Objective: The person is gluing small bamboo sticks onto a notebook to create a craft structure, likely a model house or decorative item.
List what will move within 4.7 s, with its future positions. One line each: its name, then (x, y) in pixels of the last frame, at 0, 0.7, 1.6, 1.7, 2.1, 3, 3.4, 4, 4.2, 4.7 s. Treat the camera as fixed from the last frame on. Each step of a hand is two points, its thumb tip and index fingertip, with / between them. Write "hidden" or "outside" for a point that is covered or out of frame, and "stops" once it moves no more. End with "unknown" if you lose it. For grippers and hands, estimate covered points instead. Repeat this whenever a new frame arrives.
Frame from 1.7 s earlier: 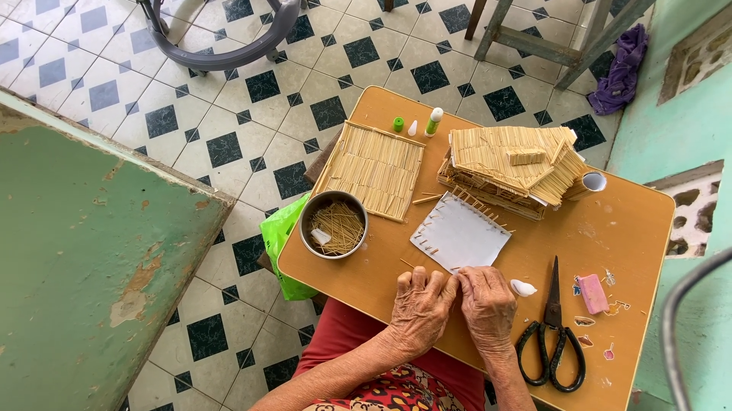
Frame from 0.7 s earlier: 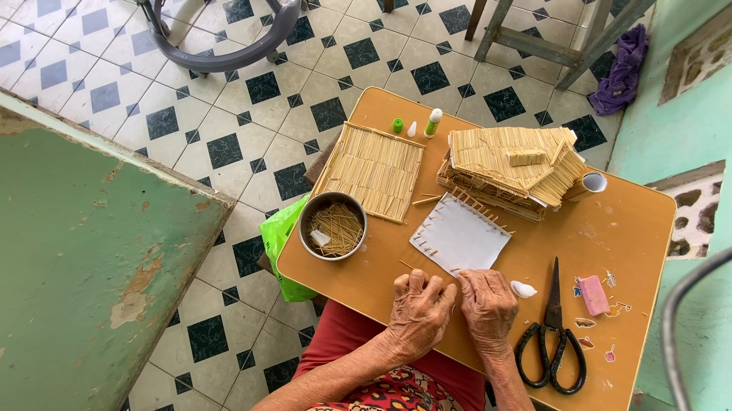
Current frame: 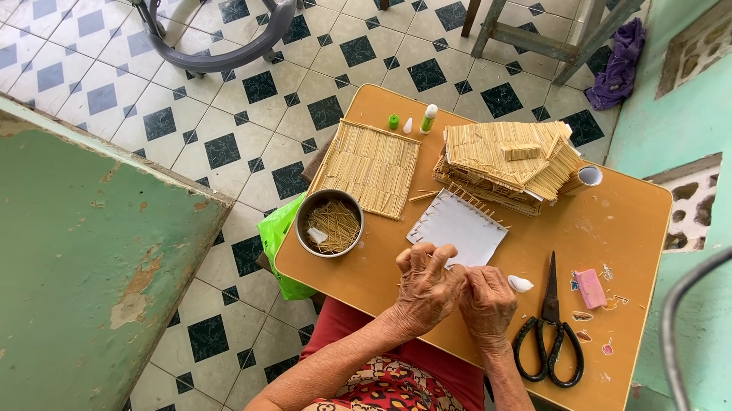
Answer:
right hand: (470, 270)/(465, 272) (468, 270)/(467, 278) (472, 269)/(470, 279) (472, 268)/(470, 279) (469, 268)/(466, 274) (468, 270)/(470, 274) (467, 270)/(468, 276) (465, 272)/(470, 277) (468, 282)/(474, 277) (532, 330)/(563, 322)

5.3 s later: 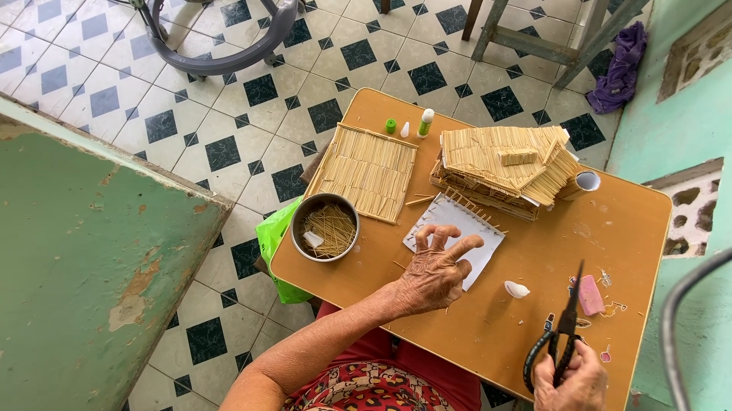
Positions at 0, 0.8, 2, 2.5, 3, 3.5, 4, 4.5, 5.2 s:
black scissors: (564, 332) (499, 357) (501, 350) (499, 351) (545, 362) (557, 344) stops
left hand: (444, 284)/(451, 278) (451, 280)/(452, 275) (450, 278)/(453, 276) (451, 276)/(454, 275) stops
right hand: (550, 356)/(571, 341) (489, 376)/(521, 351) (489, 370)/(521, 346) (489, 369)/(522, 347) (525, 374)/(560, 362) (541, 358)/(575, 358) (546, 358)/(564, 354) (513, 308)/(545, 297) (507, 290)/(522, 284)

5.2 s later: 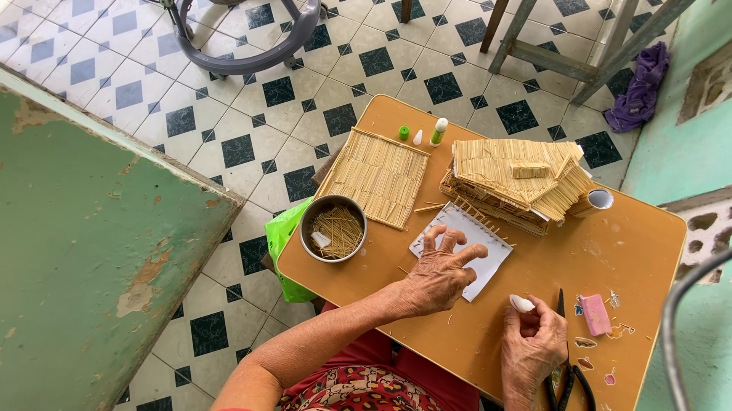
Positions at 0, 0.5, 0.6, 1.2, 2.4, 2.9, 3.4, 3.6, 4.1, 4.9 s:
small white glue bottle: (522, 305) (523, 312) (510, 311) (483, 314) (479, 307) stops
right hand: (511, 304)/(528, 298) (514, 308)/(528, 308) (506, 315)/(519, 311) (489, 322)/(497, 310) (484, 311)/(489, 305) (484, 310)/(488, 306) (483, 309)/(487, 306) (481, 309)/(487, 305) (481, 307)/(484, 303) (482, 311)/(489, 307)

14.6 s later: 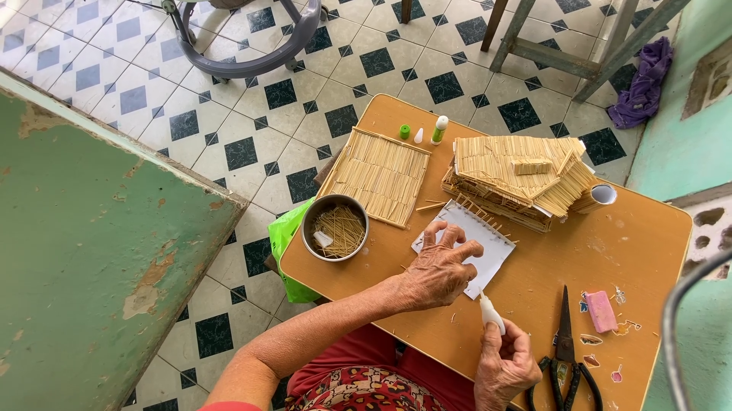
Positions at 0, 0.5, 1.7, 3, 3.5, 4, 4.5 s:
small white glue bottle: (491, 315) (519, 324) (505, 318) (522, 279) stops
left hand: (459, 273)/(458, 279) (464, 266)/(478, 268) (472, 345)/(474, 336) (411, 309)/(414, 304) (398, 279)/(407, 273) (403, 278)/(407, 280) (408, 285)/(405, 281)
right hand: (494, 322)/(500, 322) (521, 335)/(528, 328) (499, 320)/(514, 317) (514, 283)/(530, 280) (430, 308)/(435, 297) (423, 293)/(428, 286) (422, 294)/(425, 285)

